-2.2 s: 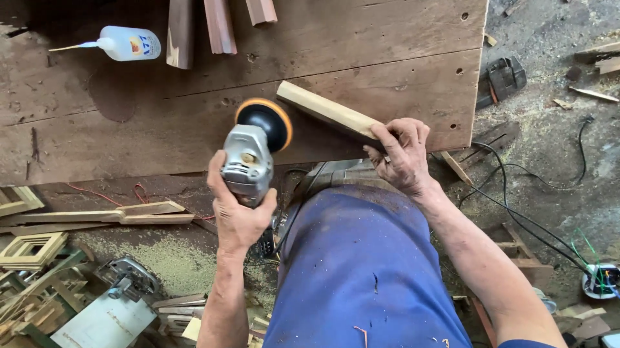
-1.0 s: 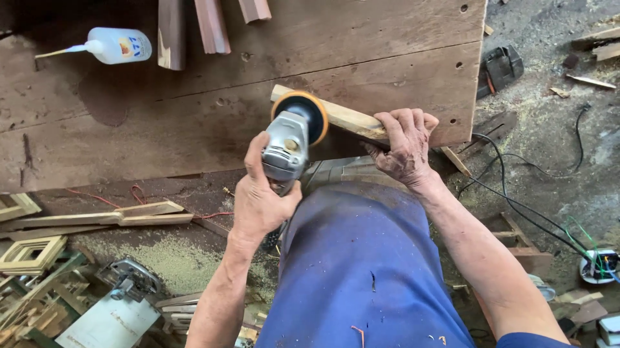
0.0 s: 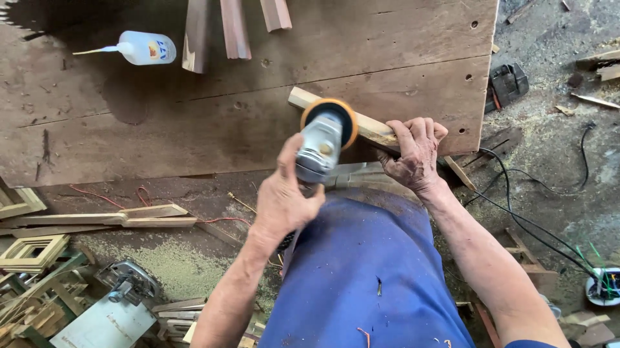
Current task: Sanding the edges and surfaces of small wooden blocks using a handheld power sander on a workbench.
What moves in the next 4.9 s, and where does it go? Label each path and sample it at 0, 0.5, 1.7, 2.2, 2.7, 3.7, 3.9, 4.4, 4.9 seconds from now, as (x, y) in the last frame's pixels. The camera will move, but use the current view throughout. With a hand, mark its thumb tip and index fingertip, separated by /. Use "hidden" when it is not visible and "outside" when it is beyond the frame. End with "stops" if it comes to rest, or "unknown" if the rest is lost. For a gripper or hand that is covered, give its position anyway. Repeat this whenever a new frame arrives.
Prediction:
silver power sander with orange disc: (319, 150) (319, 153) (244, 194) (257, 175) (281, 142) (294, 134) (339, 146) (340, 143) (330, 138)
hexagonal wooden block with pale streak: (351, 120) (351, 120) (358, 107) stops
left hand: (322, 189)/(299, 137) (322, 192)/(298, 141) (269, 217)/(216, 190) (283, 201)/(230, 161) (298, 178)/(258, 130) (311, 173)/(273, 121) (340, 187)/(319, 128) (340, 184)/(321, 124) (333, 179)/(309, 124)
right hand: (375, 143)/(387, 124) (377, 144)/(387, 123) (364, 94)/(337, 93) (376, 128)/(388, 96) (378, 124)/(390, 100) stops

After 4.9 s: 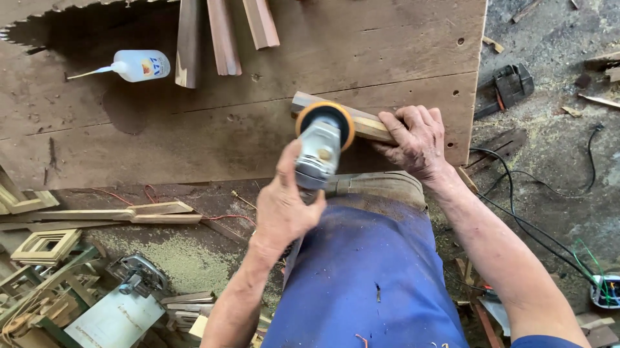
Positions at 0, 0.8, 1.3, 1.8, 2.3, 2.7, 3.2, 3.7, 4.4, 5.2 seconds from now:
silver power sander with orange disc: (318, 156) (330, 165) (334, 164) (341, 164) (237, 151) (362, 170) (331, 155) (287, 144) (236, 147) (215, 193)
hexagonal wooden block with pale streak: (353, 121) (352, 119) (350, 118) (351, 119) (355, 122) (356, 119) (359, 122) (358, 124) (362, 114) (372, 160)
left hand: (321, 194)/(296, 143) (329, 203)/(307, 151) (333, 202)/(313, 147) (338, 204)/(321, 150) (274, 183)/(217, 137) (348, 209)/(349, 151) (328, 194)/(312, 138) (302, 182)/(265, 132) (271, 179)/(211, 135) (249, 214)/(184, 187)
right hand: (373, 140)/(380, 117) (371, 138)/(381, 116) (370, 138)/(381, 117) (376, 136)/(382, 117) (382, 143)/(404, 113) (393, 143)/(405, 124) (392, 145)/(405, 124) (392, 145)/(404, 123) (394, 140)/(410, 125) (346, 162)/(350, 138)

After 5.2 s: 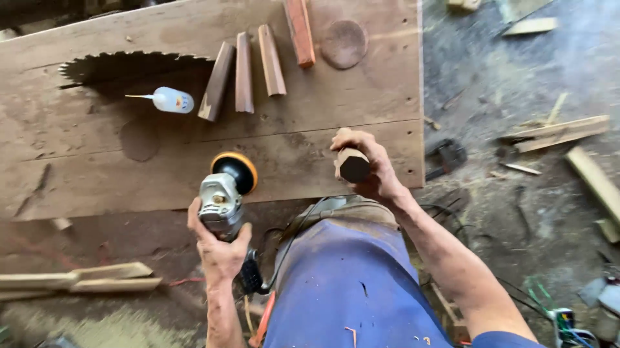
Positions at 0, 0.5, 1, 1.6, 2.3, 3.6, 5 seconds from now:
silver power sander with orange disc: (221, 201) (222, 209) (230, 212) (237, 213) (235, 220) (272, 189) (301, 157)
hexagonal wooden block with pale streak: (352, 162) (352, 175) (357, 178) (359, 182) (358, 138) (353, 152) (355, 150)
left hand: (249, 222)/(195, 194) (250, 232)/(197, 205) (255, 236)/(207, 208) (262, 237)/(214, 207) (261, 243)/(211, 216) (286, 222)/(253, 181) (309, 190)/(285, 144)
right hand: (332, 168)/(335, 145) (332, 171)/(338, 163) (334, 169)/(339, 160) (335, 171)/(340, 160) (330, 144)/(347, 126) (376, 168)/(376, 158) (376, 166)/(388, 154)

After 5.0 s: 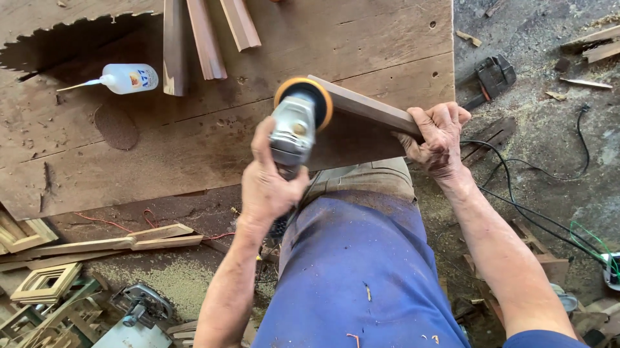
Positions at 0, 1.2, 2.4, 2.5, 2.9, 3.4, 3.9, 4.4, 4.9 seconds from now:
silver power sander with orange disc: (293, 132) (318, 135) (289, 99) (297, 99) (360, 129) (342, 115) (305, 94) (305, 96) (322, 110)
hexagonal wooden block with pale streak: (365, 109) (364, 108) (370, 96) stops
left hand: (308, 171)/(270, 118) (321, 177)/(293, 120) (305, 146)/(267, 81) (307, 149)/(274, 81) (355, 176)/(348, 107) (344, 162)/(324, 93) (319, 147)/(288, 73) (318, 148)/(286, 75) (334, 159)/(302, 93)

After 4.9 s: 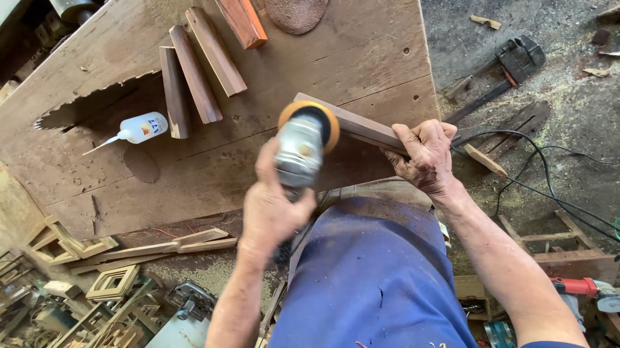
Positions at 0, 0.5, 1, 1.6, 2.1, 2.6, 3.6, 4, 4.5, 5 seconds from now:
silver power sander with orange disc: (298, 153) (346, 180) (232, 219) (233, 204) (239, 172) (239, 150) (252, 146) (245, 138) (310, 179) (259, 165)
hexagonal wooden block with pale streak: (353, 125) (350, 123) (339, 131) (318, 113) (317, 109) (317, 108) (316, 108) (319, 109) (328, 112) (346, 126)
left hand: (315, 196)/(277, 141) (345, 220)/(330, 162) (259, 244)/(208, 218) (262, 229)/(205, 200) (267, 203)/(214, 166) (267, 183)/(214, 145) (277, 179)/(230, 135) (271, 174)/(222, 130) (315, 215)/(285, 166) (281, 200)/(231, 156)
right hand: (383, 147)/(394, 127) (389, 149)/(393, 132) (369, 100)/(313, 85) (350, 145)/(358, 108) (352, 139)/(361, 110) (346, 137)/(363, 112) (347, 136)/(364, 113) (352, 135)/(363, 112) (364, 141)/(368, 119) (375, 156)/(388, 125)

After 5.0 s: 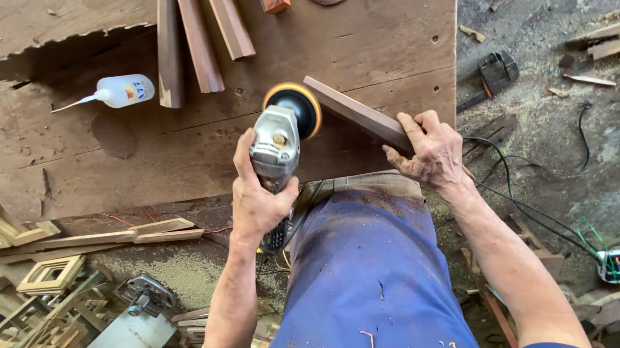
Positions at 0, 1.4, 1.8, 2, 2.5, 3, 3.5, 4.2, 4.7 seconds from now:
silver power sander with orange disc: (275, 144) (352, 162) (297, 130) (351, 155) (309, 127) (348, 150) (327, 134) (371, 161) (392, 167)
left hand: (294, 184)/(246, 131) (352, 202)/(335, 141) (314, 177)/(281, 116) (349, 201)/(331, 135) (319, 175)/(290, 108) (344, 196)/(330, 132) (336, 177)/(309, 113) (365, 202)/(358, 140) (377, 208)/(382, 146)
right hand: (385, 147)/(402, 116) (384, 145)/(398, 119) (384, 142)/(402, 121) (389, 141)/(402, 122) (391, 140)/(404, 123) (386, 141)/(414, 118) (386, 142)/(418, 116) (399, 140)/(417, 125) (409, 136)/(416, 127)

